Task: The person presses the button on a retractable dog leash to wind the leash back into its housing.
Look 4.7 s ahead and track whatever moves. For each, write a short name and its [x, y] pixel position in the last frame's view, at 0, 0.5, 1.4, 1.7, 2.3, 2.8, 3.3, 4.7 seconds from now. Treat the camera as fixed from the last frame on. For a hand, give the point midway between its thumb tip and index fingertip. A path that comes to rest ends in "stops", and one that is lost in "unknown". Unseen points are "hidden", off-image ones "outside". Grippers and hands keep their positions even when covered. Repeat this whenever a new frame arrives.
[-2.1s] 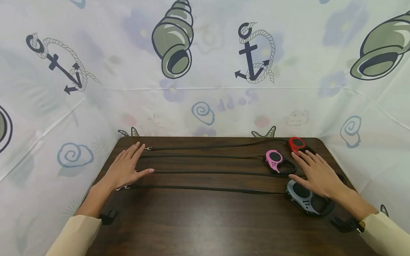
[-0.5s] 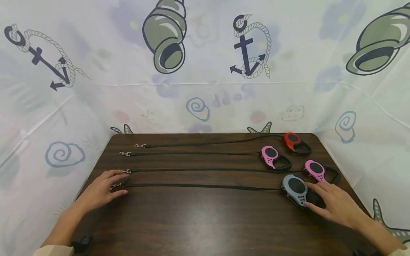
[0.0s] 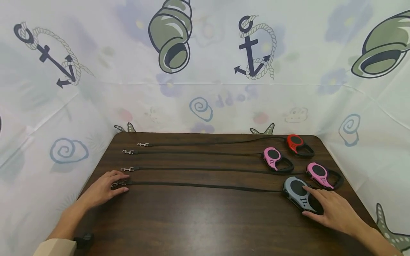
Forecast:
grey retractable dog leash: [302, 195] [302, 195] [301, 194] [301, 194] [303, 192] [304, 188] [304, 181] [302, 177]
left hand: [123, 183] [124, 183] [124, 183] [123, 183] [121, 182] [120, 178] [118, 180] [112, 174]
right hand: [297, 200] [297, 201] [296, 200] [297, 200] [297, 196] [299, 189] [300, 180] [301, 168]

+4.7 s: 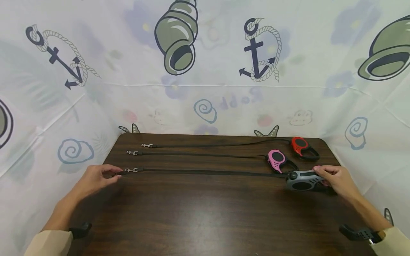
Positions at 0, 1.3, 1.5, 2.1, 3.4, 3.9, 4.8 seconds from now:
grey retractable dog leash: [307, 180] [302, 176] [301, 176] [295, 174] [281, 173] [273, 172] [264, 172]
left hand: [116, 174] [125, 164] [127, 163] [134, 162] [147, 162] [154, 162] [164, 164]
right hand: [307, 170] [299, 167] [297, 168] [293, 167] [277, 167] [271, 167] [261, 166]

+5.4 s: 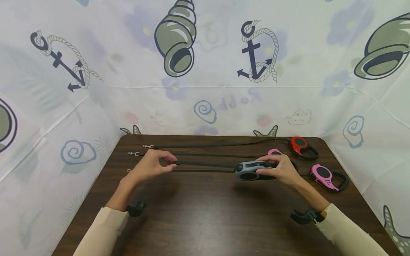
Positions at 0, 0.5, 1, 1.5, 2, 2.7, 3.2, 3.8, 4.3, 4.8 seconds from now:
grey retractable dog leash: [255, 171] [250, 172] [245, 173] [238, 173] [233, 173] [232, 176] [238, 183] [242, 188] [245, 190] [245, 191]
left hand: [171, 165] [178, 165] [186, 168] [193, 170] [199, 171] [206, 174] [212, 179] [215, 181] [215, 187] [216, 187]
right hand: [252, 166] [247, 167] [241, 168] [235, 168] [229, 169] [229, 171] [234, 174] [238, 175] [240, 179] [241, 179]

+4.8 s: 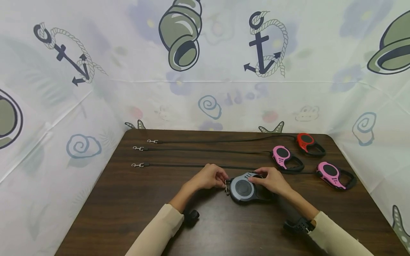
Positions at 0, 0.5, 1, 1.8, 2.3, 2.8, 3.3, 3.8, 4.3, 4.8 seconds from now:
left hand: [220, 183] [222, 181] [219, 179] [201, 173] [185, 168] [168, 167] [154, 164] [143, 164] stops
right hand: [246, 175] [249, 176] [254, 174] [269, 176] [280, 177] [292, 177] [305, 178] [319, 180] [327, 180] [330, 183]

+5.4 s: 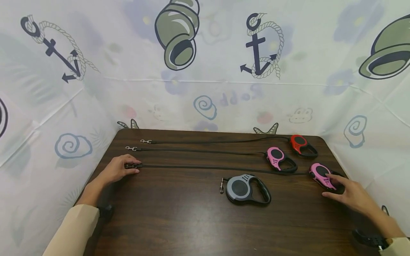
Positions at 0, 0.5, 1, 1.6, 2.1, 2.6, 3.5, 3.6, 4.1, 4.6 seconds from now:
left hand: [135, 167] [135, 168] [134, 168] [133, 169] [130, 169] [127, 164] [120, 165] [120, 165] [117, 164] [116, 164]
right hand: [319, 186] [319, 183] [319, 183] [321, 181] [321, 177] [321, 174] [322, 172] [322, 172] [324, 169] [324, 169]

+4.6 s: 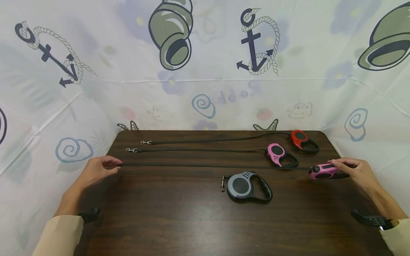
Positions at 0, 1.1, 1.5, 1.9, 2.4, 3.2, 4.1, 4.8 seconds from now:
pink retractable dog leash: [328, 171] [326, 170] [325, 170] [323, 170] [320, 169] [313, 166] [301, 163] [290, 162]
left hand: [116, 166] [113, 166] [114, 164] [114, 163] [117, 163] [123, 162] [136, 159] [145, 158]
right hand: [325, 164] [323, 163] [322, 162] [320, 163] [315, 164] [306, 161] [296, 158] [285, 157]

